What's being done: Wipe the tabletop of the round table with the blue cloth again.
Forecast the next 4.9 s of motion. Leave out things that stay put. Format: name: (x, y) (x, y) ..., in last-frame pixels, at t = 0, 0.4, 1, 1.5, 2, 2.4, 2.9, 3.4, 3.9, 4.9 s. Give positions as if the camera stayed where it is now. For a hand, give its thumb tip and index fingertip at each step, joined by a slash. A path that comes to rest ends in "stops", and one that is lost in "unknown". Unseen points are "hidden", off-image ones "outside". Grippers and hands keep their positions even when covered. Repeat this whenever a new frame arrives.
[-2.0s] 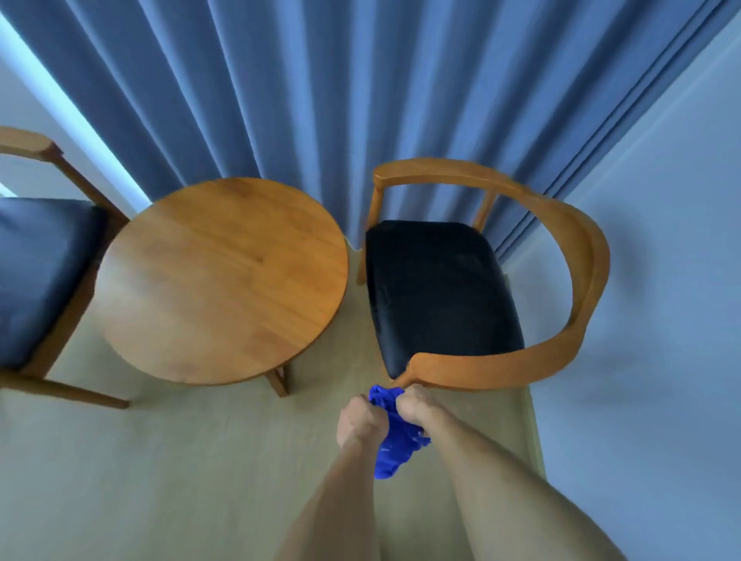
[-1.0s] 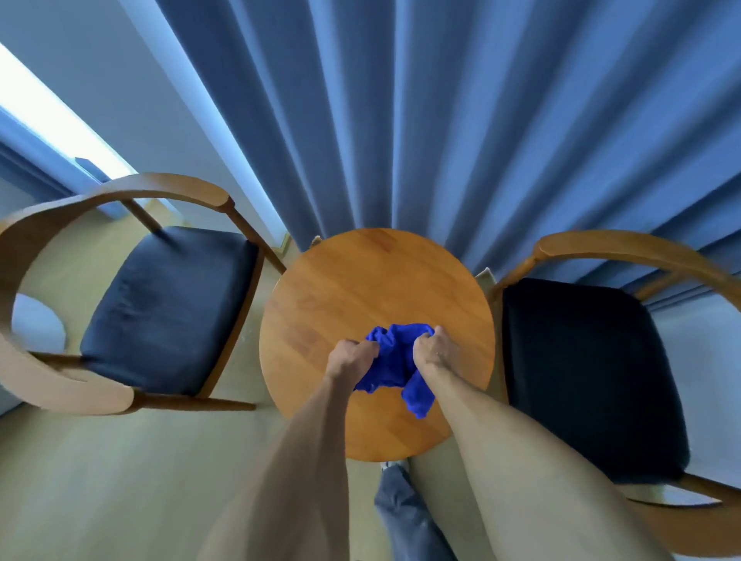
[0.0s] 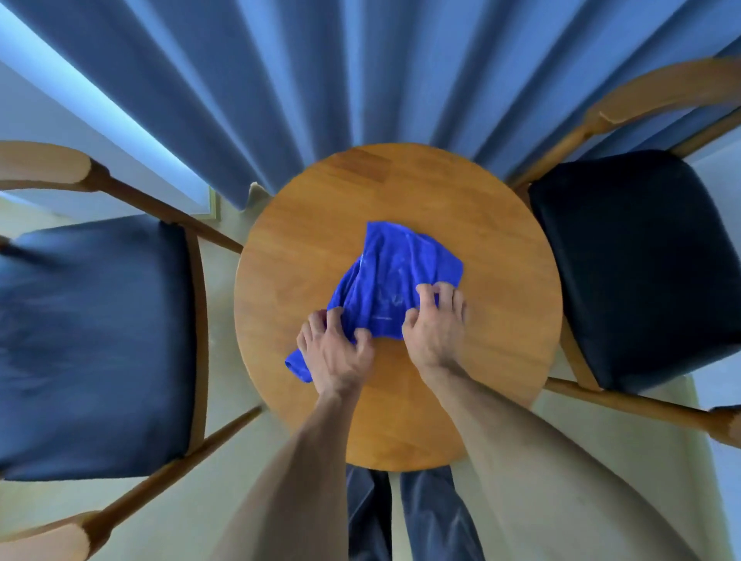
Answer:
blue cloth: (388, 287) (387, 261) (390, 193) (370, 167) (312, 198) (379, 180) (334, 196) (450, 198) (516, 231) (572, 367)
left hand: (358, 330)/(342, 319) (357, 288)/(342, 285) (364, 211)/(353, 196) (319, 172)/(312, 158) (243, 206)/(233, 200) (279, 187)/(280, 187) (276, 185)/(280, 193) (328, 218)/(307, 196) (445, 271)/(433, 244) (491, 399)/(463, 357)
right hand: (420, 316)/(422, 298) (389, 277)/(402, 248) (388, 204)/(410, 177) (364, 149)/(379, 135) (276, 175)/(288, 190) (384, 126)/(394, 141) (320, 143)/(330, 156) (482, 157)/(491, 168) (569, 218)/(572, 222) (610, 422)/(605, 425)

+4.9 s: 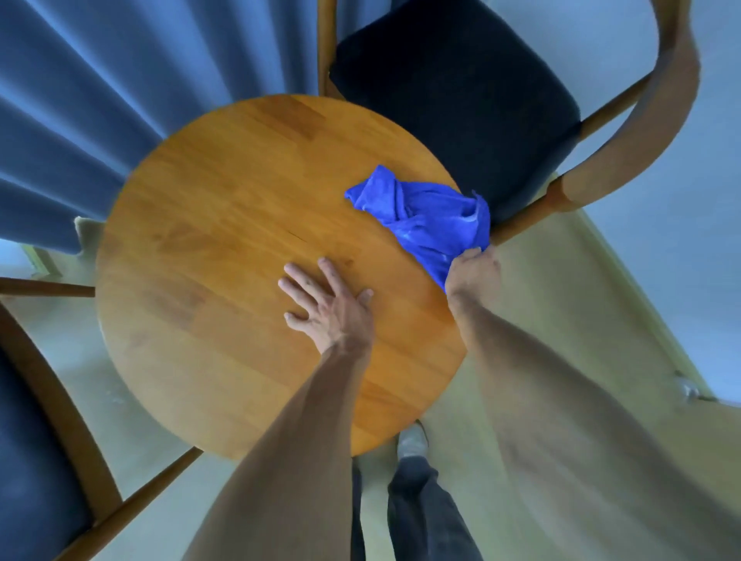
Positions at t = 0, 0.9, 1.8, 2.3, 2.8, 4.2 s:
blue cloth: (431, 220) (434, 345) (265, 463) (257, 435) (170, 351) (349, 202)
left hand: (365, 286)/(318, 260) (275, 417)/(252, 389) (225, 461)/(237, 454) (190, 434)/(176, 451) (116, 309)/(73, 312) (384, 248)/(396, 211)
right hand: (480, 250)/(483, 256) (446, 397)/(442, 399) (312, 401)/(314, 393) (289, 331)/(285, 308) (260, 254)/(251, 212) (433, 223)/(444, 193)

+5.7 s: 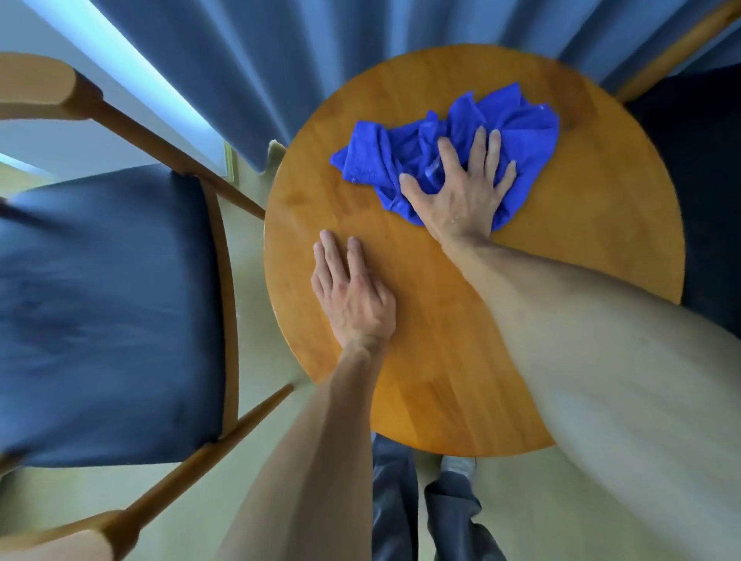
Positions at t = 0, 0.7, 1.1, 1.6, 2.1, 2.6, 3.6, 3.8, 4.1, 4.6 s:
blue cloth: (452, 156) (397, 190) (376, 271) (478, 355) (478, 351) (506, 381) hidden hidden hidden hidden
left hand: (366, 275)/(350, 245) (268, 281)/(264, 250) (281, 337)/(266, 313) (426, 338)/(411, 338) (501, 347)/(462, 320) (491, 373)/(511, 378) unknown
right hand: (407, 179)/(443, 147) (354, 206)/(389, 171) (355, 315)/(372, 283) (516, 332)/(528, 312) (519, 309)/(541, 307) (542, 351)/(538, 357) unknown

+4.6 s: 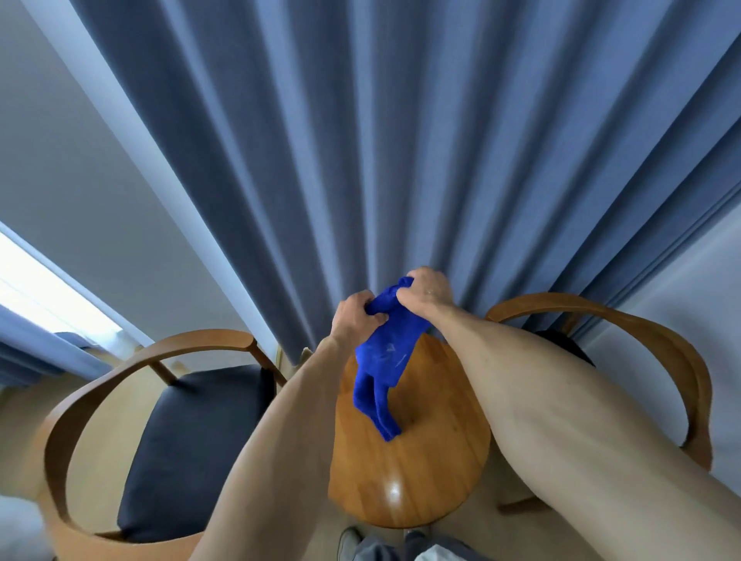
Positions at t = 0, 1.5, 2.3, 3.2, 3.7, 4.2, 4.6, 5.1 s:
blue cloth: (386, 350) (380, 360) (383, 388) (378, 389) (384, 395) (388, 384) (388, 398) (380, 314)
left hand: (382, 317)/(374, 315) (381, 355)/(372, 355) (346, 393)/(353, 386) (365, 344)/(367, 347) (355, 334)/(367, 330) (393, 392)/(388, 383) (379, 379)/(376, 378) (364, 263)/(373, 259)
right hand: (410, 294)/(411, 295) (424, 294)/(428, 297) (417, 304)/(425, 312) (390, 345)/(394, 341) (386, 342)/(381, 335) (397, 335)/(397, 332) (399, 345)/(399, 350) (428, 267)/(427, 246)

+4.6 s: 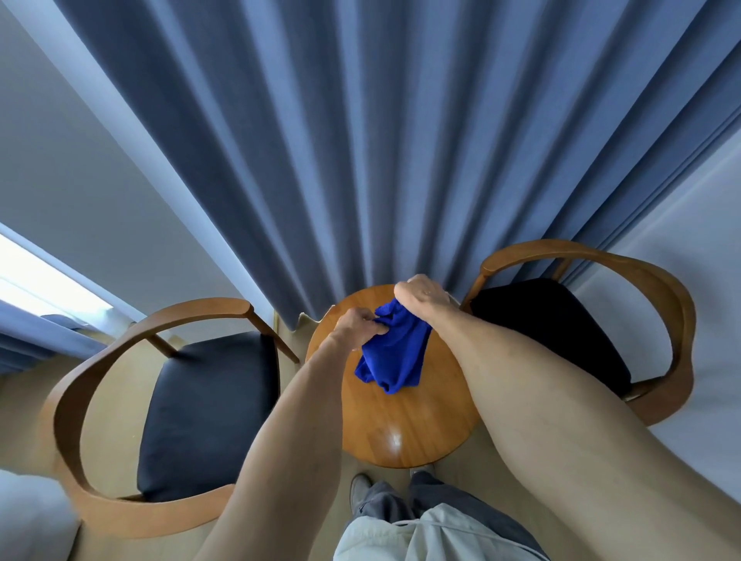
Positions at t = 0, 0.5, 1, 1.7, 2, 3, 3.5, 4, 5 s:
blue cloth: (395, 347) (383, 264) (379, 255) (380, 329) (377, 333) (370, 339) (375, 272) (385, 365) (399, 350)
left hand: (384, 330)/(381, 330) (363, 212)/(372, 207) (356, 230)/(366, 227) (353, 314)/(359, 317) (354, 331)/(347, 319) (354, 355)/(355, 355) (351, 263)/(356, 253) (350, 361)/(355, 369) (371, 359)/(369, 349)
right hand: (403, 294)/(403, 300) (430, 211)/(428, 189) (427, 212)/(425, 199) (410, 291)/(411, 284) (401, 319)/(405, 311) (387, 351)/(389, 351) (397, 275)/(396, 274) (409, 363)/(403, 367) (415, 365)/(424, 367)

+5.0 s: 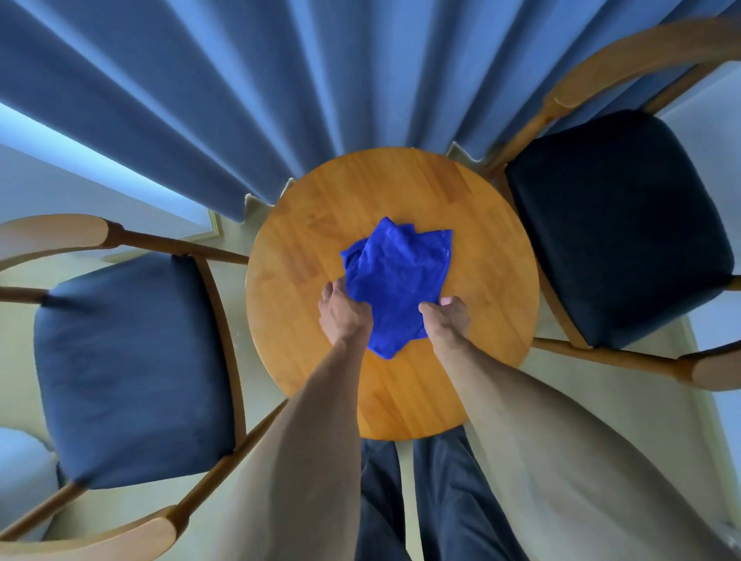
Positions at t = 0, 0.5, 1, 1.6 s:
blue cloth: (397, 281) (395, 278) (408, 296) (399, 269)
left hand: (351, 305)/(346, 282) (382, 328)/(375, 335) (379, 322)/(382, 325) (373, 315)/(369, 309)
right hand: (426, 305)/(439, 302) (403, 305)/(422, 305) (424, 318)/(428, 321) (427, 292)/(428, 274)

